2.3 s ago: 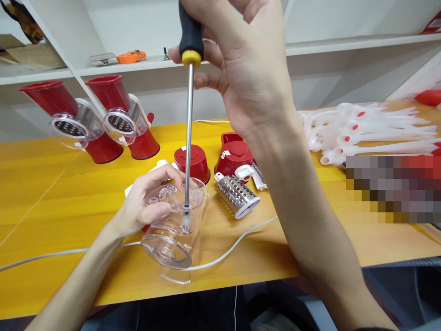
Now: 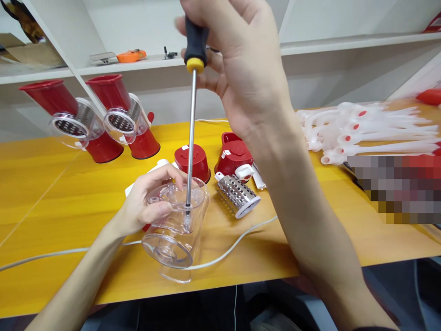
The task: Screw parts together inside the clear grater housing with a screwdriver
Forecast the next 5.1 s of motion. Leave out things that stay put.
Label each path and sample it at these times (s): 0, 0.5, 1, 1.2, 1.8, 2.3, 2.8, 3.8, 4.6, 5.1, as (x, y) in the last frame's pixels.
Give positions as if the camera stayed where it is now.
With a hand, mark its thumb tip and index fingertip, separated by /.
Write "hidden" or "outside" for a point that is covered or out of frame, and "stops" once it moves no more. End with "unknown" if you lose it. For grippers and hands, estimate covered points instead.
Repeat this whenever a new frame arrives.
black and yellow screwdriver: (194, 81) (187, 80) (188, 78) (204, 68) (299, 25) hidden hidden hidden (288, 170) (278, 170)
clear grater housing: (177, 230) (177, 230) (177, 229) (178, 222) (188, 203) (193, 196) (196, 200) (190, 212) (197, 205) (197, 205)
left hand: (172, 209)/(180, 192) (173, 207)/(180, 194) (172, 207)/(179, 193) (178, 208)/(177, 187) (203, 231)/(179, 181) (205, 220)/(183, 179) (207, 225)/(188, 183) (187, 251)/(190, 211) (172, 243)/(164, 197) (184, 232)/(185, 203)
right hand: outside/(178, 10) outside (178, 3)/(169, 19) outside/(196, 15) unknown

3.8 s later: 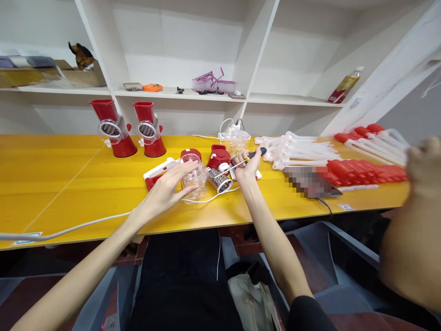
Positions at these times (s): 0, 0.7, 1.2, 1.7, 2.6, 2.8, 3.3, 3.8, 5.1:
black and yellow screwdriver: hidden (245, 161) (241, 163) (247, 166) (239, 202) (226, 209) (211, 203) (210, 198) (210, 198)
red food pusher: (153, 182) (153, 182) (153, 182) (153, 182) (153, 182) (153, 182) (153, 182) (153, 182) (164, 186)
left hand: (195, 186)/(199, 166) (187, 186)/(185, 165) (192, 183)/(193, 170) (158, 219)/(162, 224) (176, 204)/(176, 201) (208, 213)/(206, 204) (209, 230)/(211, 229) (191, 207)/(184, 211) (167, 191)/(160, 175)

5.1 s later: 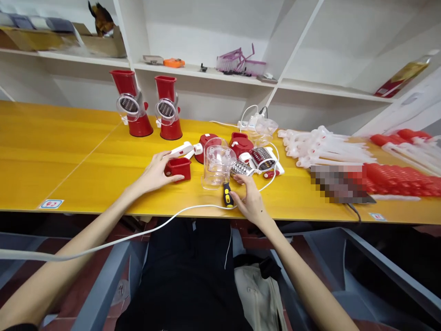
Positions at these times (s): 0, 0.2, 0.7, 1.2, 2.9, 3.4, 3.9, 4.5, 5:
clear grater housing: (217, 165) (217, 165) (217, 165) (213, 153) (213, 139) stops
red food pusher: (180, 169) (187, 165) (193, 161) (188, 156) (191, 150) (191, 150) (191, 150) hidden hidden
white crank with red grip: (178, 152) (178, 152) (178, 151) (187, 144) (184, 143) (184, 143) (184, 143) hidden hidden
clear grater housing with red base: (170, 118) (170, 118) (170, 118) (170, 118) hidden hidden (140, 185) (180, 174) (182, 170)
red food pusher: (166, 88) (166, 88) (166, 88) (166, 88) hidden hidden (101, 137) (175, 132) (176, 129)
white crank with red grip: (178, 107) (178, 107) (178, 107) (178, 107) hidden hidden (169, 163) (209, 167) (213, 164)
steel grater drum: (166, 109) (166, 109) (166, 109) (166, 109) hidden hidden (119, 175) (175, 162) (178, 158)
left hand: (183, 175)/(176, 157) (191, 173)/(188, 164) (183, 171)/(173, 145) (190, 167)/(182, 146) unknown
right hand: (230, 192)/(235, 176) (231, 193)/(238, 174) (221, 191)/(240, 153) (208, 170)/(217, 142) (242, 171)/(252, 158) (239, 175)/(245, 164) (229, 182)/(233, 174) (230, 197)/(234, 190) (230, 198)/(234, 190)

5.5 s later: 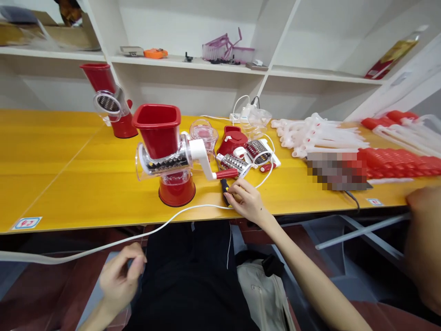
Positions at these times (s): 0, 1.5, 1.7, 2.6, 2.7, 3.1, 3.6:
white crank with red grip: (205, 164) (205, 166) (205, 165) (208, 181) (208, 180) (209, 179) (224, 184)
left hand: (138, 252)/(139, 266) (160, 168)/(162, 169) (151, 163)/(153, 176) (146, 157)/(159, 164) (146, 157)/(158, 164) (146, 157)/(156, 166) (148, 156)/(159, 164)
right hand: (225, 198)/(231, 188) (213, 184)/(216, 168) (205, 178)/(205, 157) (208, 172)/(191, 198) (208, 171)/(192, 197) (207, 172)/(195, 196) (224, 177)/(208, 202)

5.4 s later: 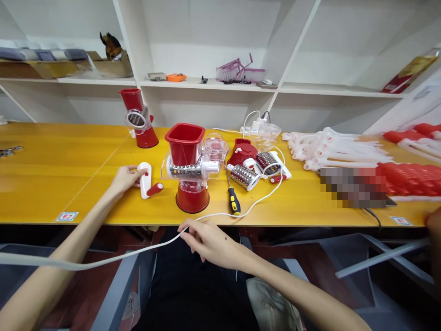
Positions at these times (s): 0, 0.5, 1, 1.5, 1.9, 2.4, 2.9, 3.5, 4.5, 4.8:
red food pusher: (185, 143) (185, 143) (186, 134) (128, 160) (138, 169) (137, 176) stops
steel grater drum: (187, 171) (187, 171) (185, 166) (183, 164) (183, 164) (182, 165) (182, 166) (181, 167) (151, 157) (145, 155)
right hand: (179, 235)/(180, 235) (202, 173)/(215, 141) (182, 171)/(196, 141) (182, 170)/(194, 143) (183, 170)/(194, 142) (213, 168)/(215, 158) (210, 169)/(212, 165) (210, 173)/(212, 168) (197, 182)/(205, 170) (197, 180)/(207, 161)

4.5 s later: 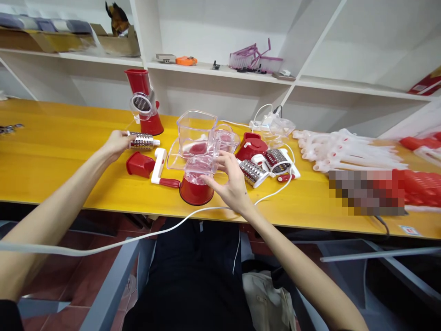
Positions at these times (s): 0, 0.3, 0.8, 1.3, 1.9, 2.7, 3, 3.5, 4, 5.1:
white crank with red grip: (158, 167) (158, 167) (158, 167) (167, 171) (134, 201) (180, 209) (253, 192) (255, 221) (243, 198) (236, 196)
right hand: (203, 174)/(211, 162) (204, 172)/(215, 153) (212, 180)/(227, 158) (224, 206)/(228, 193) (220, 215)/(222, 201) (201, 249)/(194, 229) (225, 219)/(210, 200) (245, 220)/(218, 217) (260, 196)/(237, 196) (264, 199)/(247, 207)

